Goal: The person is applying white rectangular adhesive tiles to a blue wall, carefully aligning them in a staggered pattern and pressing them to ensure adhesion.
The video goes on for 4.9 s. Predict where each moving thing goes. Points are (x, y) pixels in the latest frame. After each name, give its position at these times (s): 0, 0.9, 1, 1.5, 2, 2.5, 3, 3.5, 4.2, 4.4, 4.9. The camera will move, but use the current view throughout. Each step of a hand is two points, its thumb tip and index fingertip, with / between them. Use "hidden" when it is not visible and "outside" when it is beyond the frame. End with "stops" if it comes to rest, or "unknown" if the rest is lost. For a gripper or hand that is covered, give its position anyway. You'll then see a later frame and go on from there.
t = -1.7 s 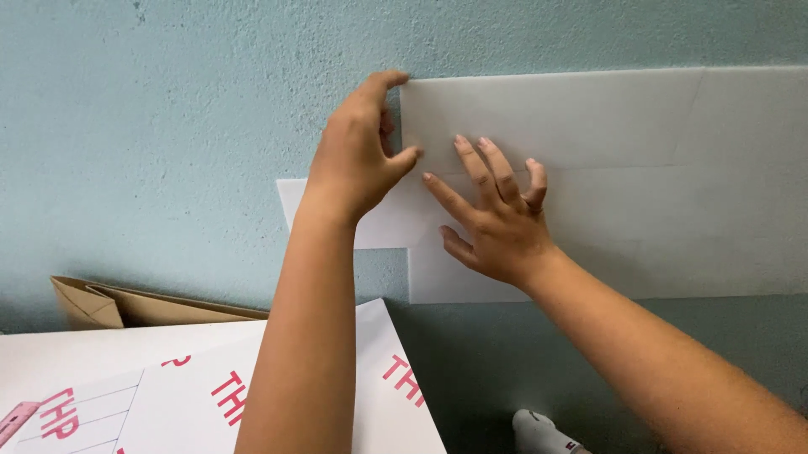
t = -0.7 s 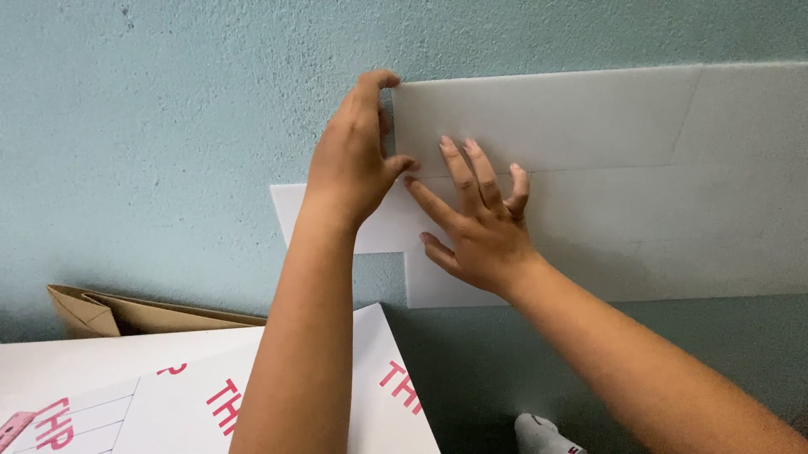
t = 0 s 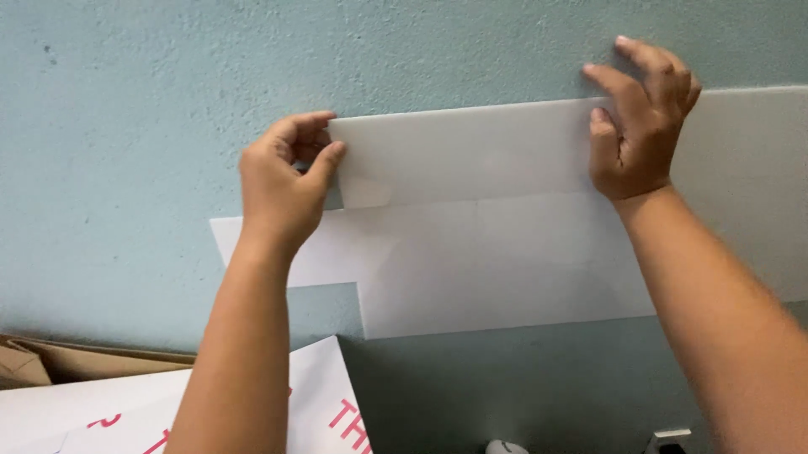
left hand: (337, 146)/(335, 120) (332, 149)/(330, 126) (333, 149)/(331, 125) (333, 152)/(329, 131) (333, 149)/(331, 128) (336, 151)/(331, 124) (361, 180)/(330, 120) (361, 180)/(331, 122) (361, 188)/(330, 121) stops
right hand: (599, 113)/(589, 75) (608, 113)/(607, 99) (611, 113)/(610, 99) (625, 117)/(619, 108) (627, 122)/(620, 106) (620, 124)/(615, 104) (616, 127)/(618, 105) stops

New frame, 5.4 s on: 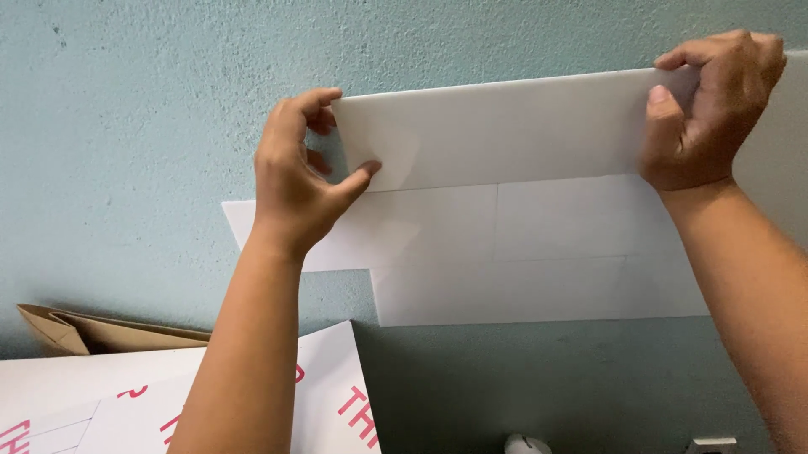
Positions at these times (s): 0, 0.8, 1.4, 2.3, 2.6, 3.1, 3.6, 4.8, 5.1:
left hand: (371, 167)/(336, 98) (367, 167)/(331, 91) (355, 149)/(330, 99) (358, 148)/(332, 97) (372, 164)/(334, 96) stops
right hand: (667, 92)/(671, 67) (687, 122)/(677, 55) (665, 114)/(690, 61) (674, 113)/(697, 95) (673, 111)/(699, 92) (673, 113)/(700, 93) (675, 113)/(698, 95) (688, 123)/(726, 89) (669, 127)/(722, 86)

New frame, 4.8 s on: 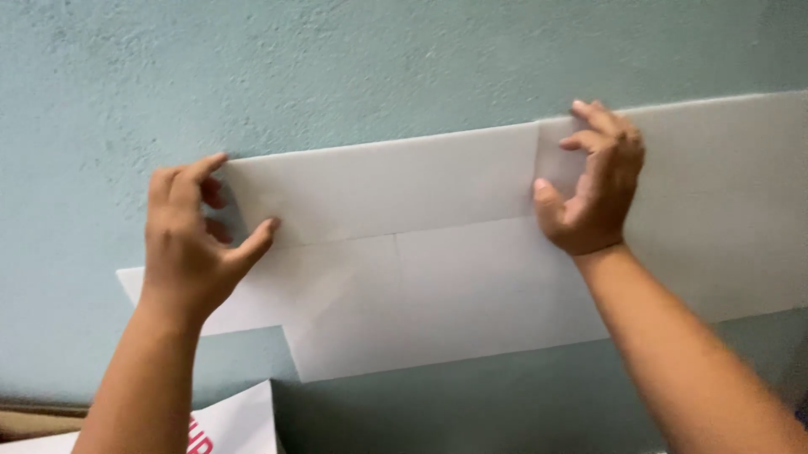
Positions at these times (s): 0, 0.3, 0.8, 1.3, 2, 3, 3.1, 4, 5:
left hand: (267, 226)/(222, 158) (265, 227)/(222, 155) (264, 225)/(219, 151) (267, 228)/(221, 157) (271, 229)/(228, 157) (271, 228)/(227, 157) (260, 215)/(226, 162) (241, 207)/(231, 158) (262, 221)/(231, 157)
right hand: (545, 177)/(569, 149) (534, 180)/(566, 146) (535, 166)/(566, 145) (539, 135)/(571, 142) (539, 123)/(579, 119) (501, 208)/(529, 133) (493, 225)/(519, 150) (541, 166)/(548, 109) (567, 188)/(564, 122)

